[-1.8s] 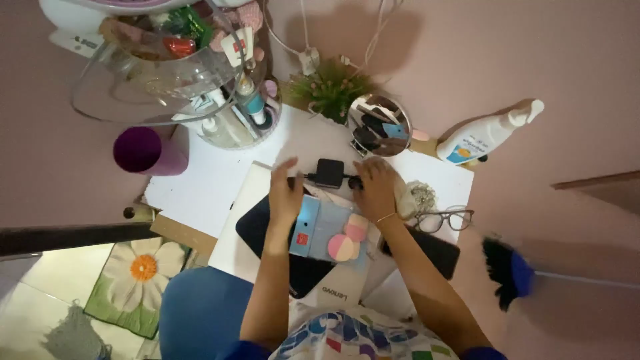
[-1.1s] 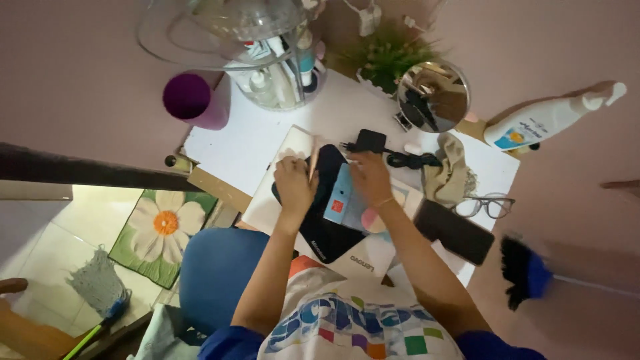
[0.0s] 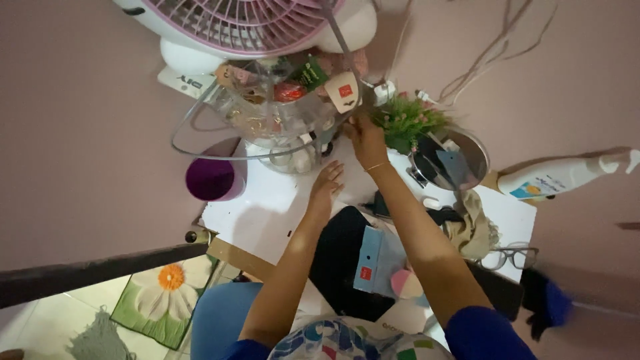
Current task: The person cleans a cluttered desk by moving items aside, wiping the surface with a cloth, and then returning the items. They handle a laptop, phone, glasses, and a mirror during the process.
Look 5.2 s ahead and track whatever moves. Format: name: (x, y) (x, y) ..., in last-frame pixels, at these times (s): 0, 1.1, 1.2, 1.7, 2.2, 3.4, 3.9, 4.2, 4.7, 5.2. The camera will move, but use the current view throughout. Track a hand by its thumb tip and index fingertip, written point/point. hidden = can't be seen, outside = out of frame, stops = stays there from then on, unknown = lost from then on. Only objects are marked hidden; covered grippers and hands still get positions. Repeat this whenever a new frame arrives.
blue pouch of makeup sponges: (385, 266) (385, 266) (385, 266) (385, 266) (385, 266) (391, 252) (395, 238) (380, 230) (450, 139) (506, 8)
small pale pink sponge: (431, 203) (431, 203) (425, 200) (403, 187) (277, 110) (297, 114) stops
left hand: (338, 178)/(336, 161) (384, 199)/(390, 179) (397, 210)/(398, 183) (390, 185)/(393, 178) (270, 135)/(254, 119) (374, 248)/(371, 224) (414, 296)/(412, 248) (376, 237)/(375, 228) (456, 128)/(436, 123) outside
right hand: (346, 125)/(351, 120) (437, 205)/(431, 191) (443, 207)/(443, 197) (395, 189)/(394, 183) (301, 101)/(303, 90) (384, 288)/(412, 248) (397, 277)/(400, 264) (410, 254)/(462, 227) (493, 119)/(510, 117) outside

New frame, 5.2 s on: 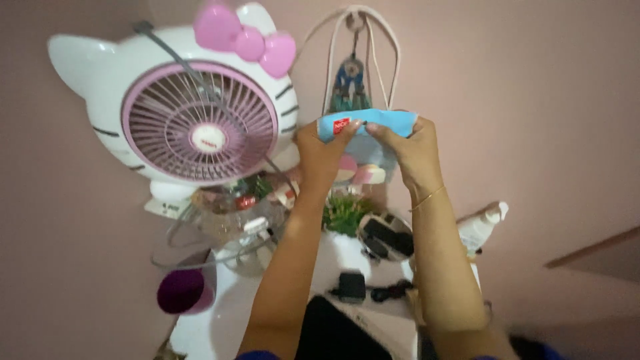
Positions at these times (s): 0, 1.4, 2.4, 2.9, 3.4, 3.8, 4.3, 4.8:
blue pouch of makeup sponges: (365, 145) (340, 44) (353, 63) (346, 52) (339, 71) (395, 147) (380, 121) (380, 111)
blue feathered dreamcatcher: (350, 85) (350, 85) (350, 85) (350, 85) (350, 85) (350, 85) (348, 104) (346, 121)
white cable: (385, 35) (385, 35) (385, 35) (385, 35) (385, 35) (385, 35) (381, 22) (383, 16)
left hand: (365, 114)/(352, 126) (361, 91)/(340, 53) (338, 112)/(334, 80) (337, 125)/(346, 72) (330, 128)/(326, 104) (349, 67)/(351, 49) (360, 26)/(339, 22) (347, 17)/(334, 15)
right hand: (367, 128)/(380, 120) (359, 91)/(364, 63) (392, 83)/(404, 66) (363, 14)/(367, 18) (366, 57)/(360, 48) (406, 82)/(399, 92) (390, 70)/(397, 81) (400, 64)/(396, 73)

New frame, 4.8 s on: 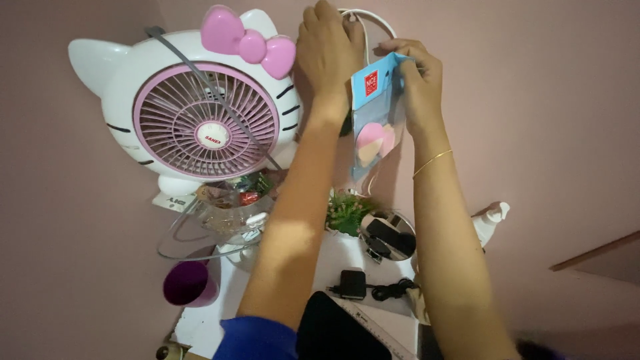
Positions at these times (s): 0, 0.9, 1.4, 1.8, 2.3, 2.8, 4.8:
blue pouch of makeup sponges: (378, 112) (398, 99) (435, 60) (342, 55) (345, 47) (348, 55) (348, 55)
blue feathered dreamcatcher: (346, 122) (344, 99) (331, 156) (319, 186) (331, 138) (328, 147) (341, 93)
white cable: (375, 22) (380, 27) (368, 105) (361, 142) (364, 99) (358, 98) (385, 157)
left hand: (347, 22)/(334, 20) (329, 37)/(342, 21) (326, 90)/(325, 102) (325, 121)/(333, 73) (334, 85)/(332, 7) (329, 88)/(336, 94) (318, 58)/(332, 17)
right hand: (398, 67)/(393, 75) (432, 59)/(423, 60) (504, 3)/(503, 14) (375, 20)/(378, 22) (364, 20)/(382, 39) (375, 62)/(369, 68) unknown

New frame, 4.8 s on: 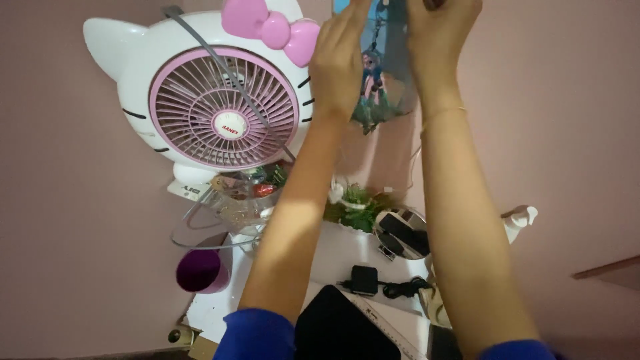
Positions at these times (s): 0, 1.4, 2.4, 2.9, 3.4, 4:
white cable: (412, 155) (398, 165) hidden hidden hidden hidden
beige cloth: (433, 298) (433, 298) outside outside outside outside
dark-framed eyeglasses: hidden (503, 328) (486, 329) (453, 324) (459, 347) (459, 347)
white Lenovo laptop: (355, 330) (355, 330) (355, 330) (355, 330) outside outside
black mouse pad: (340, 328) (340, 328) (340, 328) (340, 328) (339, 354) outside
left hand: (346, 45)/outside (400, 332)/(414, 314) outside/(407, 351) outside outside outside

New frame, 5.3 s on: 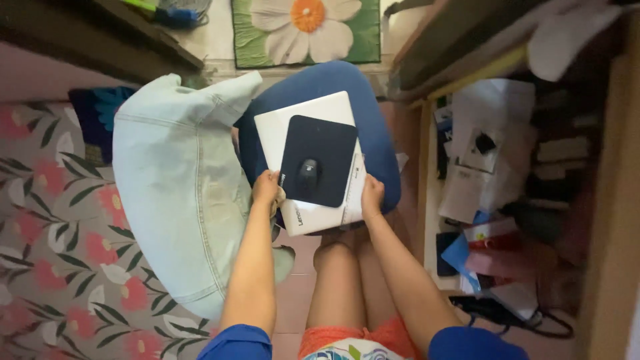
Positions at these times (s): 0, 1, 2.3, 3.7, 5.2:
black charger with cord: hidden outside (320, 154) stops
beige cloth: (278, 198) outside (312, 213) outside (514, 310)
black computer mouse: (309, 175) (322, 161) stops
folded white paper: outside outside hidden outside (291, 150)
left hand: (275, 171)/(272, 178) outside (319, 188)/(314, 182) outside (483, 249)/(476, 246)
right hand: (366, 176)/(366, 175) outside (327, 189)/(325, 171) outside (519, 306)/(519, 271)

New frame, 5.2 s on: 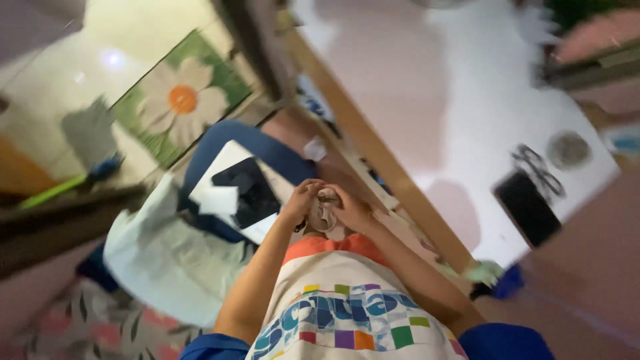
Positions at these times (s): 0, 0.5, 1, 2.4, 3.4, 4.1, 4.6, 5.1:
beige cloth: (323, 210) (439, 239) (470, 247) (447, 221) outside (307, 5) (345, 47) hidden
black smartphone: (526, 208) (531, 203) (486, 212) (484, 202) stops
small round glass dish: (568, 150) (568, 150) (568, 150) (444, 186) outside hidden hidden hidden
purple plastic cup: outside outside outside outside outside outside (392, 37) (392, 99)
left hand: (321, 186)/(324, 184) (467, 222)/(458, 226) (501, 226)/(484, 219) (472, 193)/(457, 180) outside outside (398, 40)/(395, 31) (393, 105)/(394, 102)
right hand: (331, 205)/(326, 188) (545, 213)/(563, 201) (524, 232)/(528, 218) (603, 168)/(609, 160) outside (433, 11)/outside (423, 62)/(450, 13) (428, 133)/(462, 90)

